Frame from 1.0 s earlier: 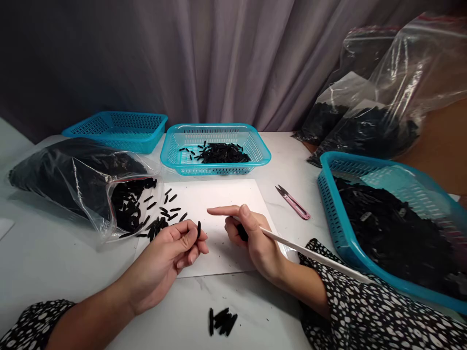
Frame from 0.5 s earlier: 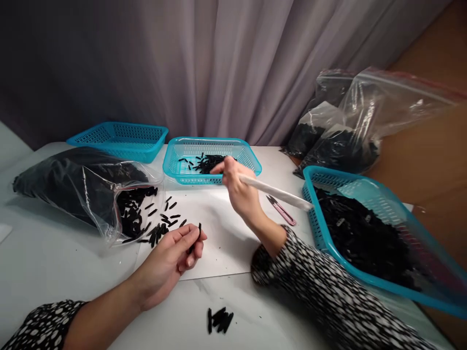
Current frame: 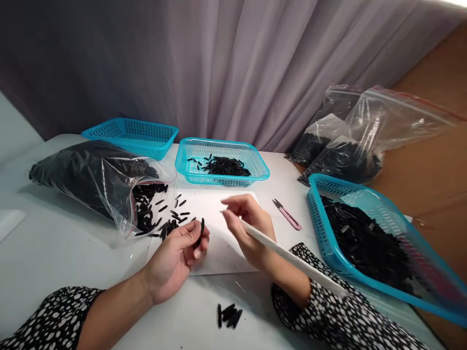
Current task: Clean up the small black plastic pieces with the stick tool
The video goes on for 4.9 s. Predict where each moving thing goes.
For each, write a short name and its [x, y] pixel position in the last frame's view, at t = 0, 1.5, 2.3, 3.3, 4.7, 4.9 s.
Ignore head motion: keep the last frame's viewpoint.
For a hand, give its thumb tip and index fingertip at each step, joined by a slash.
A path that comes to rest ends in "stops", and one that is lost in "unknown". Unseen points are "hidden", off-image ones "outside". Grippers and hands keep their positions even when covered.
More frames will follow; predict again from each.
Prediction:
white stick tool with blade tip: [285, 255] [281, 288] [284, 275] [297, 242] [242, 272] [249, 268]
small black plastic piece: [201, 229] [210, 240] [210, 238] [208, 233] [212, 227] [216, 223]
left hand: [210, 225]/[206, 235] [217, 232]/[215, 247] [219, 235]/[213, 250] [215, 229]/[206, 249] [215, 219]/[216, 206] [202, 212]/[207, 203]
right hand: [225, 209]/[221, 206] [225, 247]/[215, 249] [224, 246]/[218, 247] [235, 212]/[220, 227] [212, 229]/[207, 226] [215, 225]/[211, 223]

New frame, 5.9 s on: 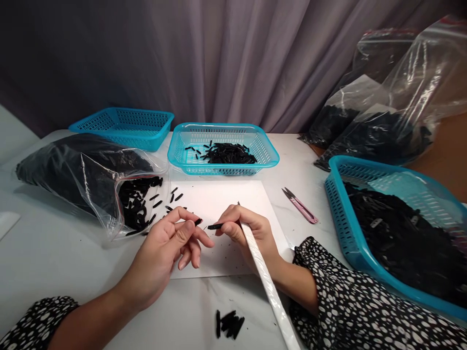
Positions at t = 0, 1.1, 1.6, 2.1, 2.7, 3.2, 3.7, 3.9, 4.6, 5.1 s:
white stick tool with blade tip: [266, 278] [263, 283] [272, 285] [274, 283] [267, 280] [233, 159] [290, 324] [291, 330] [294, 338] [281, 337]
small black plastic piece: [215, 227] [206, 232] [208, 235] hidden hidden hidden hidden hidden hidden hidden
small black plastic piece: hidden hidden hidden [208, 228] [204, 232] [201, 242] [204, 255] [205, 258] [207, 270] [217, 263]
left hand: [205, 217]/[196, 227] [178, 212]/[190, 210] [172, 210]/[181, 217] [203, 227]/[205, 229] [208, 233]/[203, 233] [206, 235]/[197, 241] [208, 249]/[201, 254] [208, 251]/[202, 258] [215, 257]/[202, 267] [213, 251]/[207, 261]
right hand: [219, 223]/[219, 234] [208, 233]/[205, 232] [209, 232]/[210, 237] [211, 230]/[208, 225] [208, 237]/[207, 235] [226, 134]/[229, 131] [223, 275]/[219, 279] [224, 275]/[224, 285] [220, 282]/[216, 292] [224, 263]/[209, 261]

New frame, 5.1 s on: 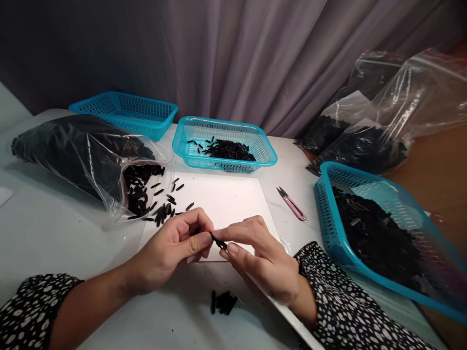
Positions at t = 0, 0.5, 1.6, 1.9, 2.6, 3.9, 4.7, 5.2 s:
white stick tool with blade tip: [276, 300] [298, 279] [267, 252] [268, 250] [258, 257] [262, 251] [265, 205] [268, 208]
small black plastic piece: [220, 243] [214, 237] [206, 215] [209, 211] hidden hidden [224, 216] [222, 218]
small black plastic piece: hidden hidden hidden [194, 210] [202, 214] [202, 214] [209, 212] [213, 210]
left hand: [218, 232]/[210, 242] [210, 230]/[207, 235] [207, 210]/[195, 225] [199, 210]/[204, 202] [199, 210]/[196, 207] [200, 211]/[201, 196] [186, 205]/[196, 208] [221, 228]/[222, 229]
right hand: [226, 243]/[213, 239] [251, 227]/[243, 223] [211, 212]/[214, 224] [214, 208]/[218, 220] [213, 207]/[212, 212] [213, 209]/[211, 208] [226, 185]/[206, 196] [229, 187]/[207, 195]

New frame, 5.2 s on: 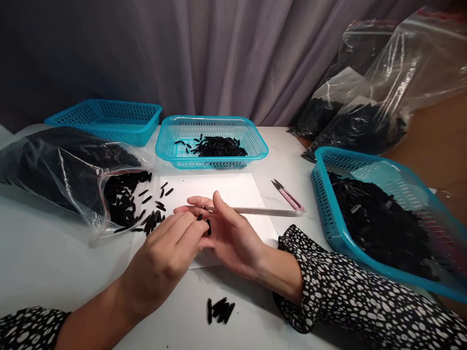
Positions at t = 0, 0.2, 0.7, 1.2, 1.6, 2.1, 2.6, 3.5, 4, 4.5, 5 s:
white stick tool with blade tip: [255, 211] [259, 224] [238, 267] [257, 259] [234, 275] [274, 225] [243, 273] [271, 253] [241, 269] [241, 268] [268, 268]
small black plastic piece: [208, 227] [206, 236] [202, 264] [202, 264] [203, 264] [207, 217] hidden hidden hidden hidden hidden
small black plastic piece: [200, 218] [201, 221] [189, 218] [191, 223] [178, 208] [181, 219] [186, 224] [189, 226] [190, 227] [190, 230] [193, 226]
left hand: [209, 236]/[211, 237] [197, 230]/[207, 231] [182, 210]/[178, 230] [189, 210]/[179, 236] [176, 200]/[169, 220] [180, 207]/[167, 231] [181, 212]/[176, 236] [184, 219]/[191, 228] [179, 231]/[175, 231] [182, 231]/[178, 238] [178, 213]/[182, 213]
right hand: [211, 192]/[190, 202] [210, 199]/[186, 205] [192, 220]/[195, 220] [194, 219]/[200, 234] [198, 272]/[196, 274] [206, 206]/[199, 210] [189, 223]/[191, 225] [209, 198]/[206, 213] [193, 229]/[189, 223] [193, 229]/[193, 231] [198, 221]/[210, 233]

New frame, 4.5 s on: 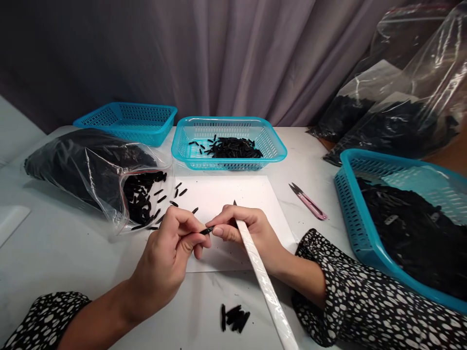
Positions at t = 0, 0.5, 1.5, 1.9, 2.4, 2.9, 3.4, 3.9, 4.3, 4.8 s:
white stick tool with blade tip: [261, 274] [291, 277] [249, 270] [245, 272] [245, 276] [257, 272] [252, 275] [261, 272] [258, 278] [251, 275]
small black plastic piece: hidden hidden [207, 220] [205, 223] [202, 236] [209, 227] [206, 233] [215, 219] [218, 218] [212, 232]
left hand: [198, 230]/[195, 237] [193, 211]/[196, 212] [204, 220]/[201, 222] [210, 229]/[202, 220] [213, 238]/[207, 225] [207, 233]/[207, 226] [201, 227]/[202, 248] [213, 232]/[211, 237] [209, 273]/[195, 272] [208, 227]/[210, 252]
right hand: [210, 229]/[209, 231] [216, 221]/[227, 235] [212, 220]/[206, 211] [211, 223]/[206, 222] [211, 233]/[210, 238] [216, 224]/[213, 226] [209, 232]/[208, 234] [220, 211]/[217, 221] [223, 212]/[222, 221] [216, 229]/[216, 237]

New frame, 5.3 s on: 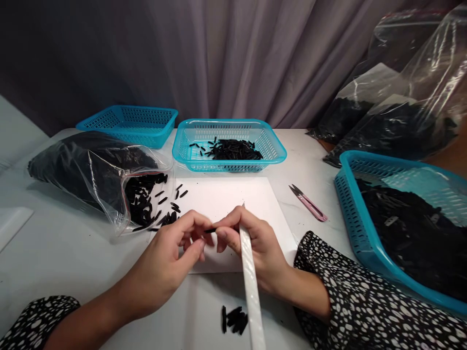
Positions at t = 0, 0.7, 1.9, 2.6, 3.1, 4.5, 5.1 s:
white stick tool with blade tip: [250, 277] [303, 244] [280, 291] [278, 292] [295, 290] [246, 276] [256, 272]
left hand: [207, 238]/[216, 235] [199, 225]/[203, 231] [190, 222]/[198, 234] [195, 225]/[200, 236] [197, 228]/[198, 234] [206, 227]/[196, 228] [208, 231]/[198, 230]
right hand: [216, 229]/[219, 237] [239, 203]/[209, 213] [209, 259]/[233, 263] [211, 255]/[229, 261] [244, 247]/[224, 232] [206, 229]/[201, 229] [212, 222]/[212, 227]

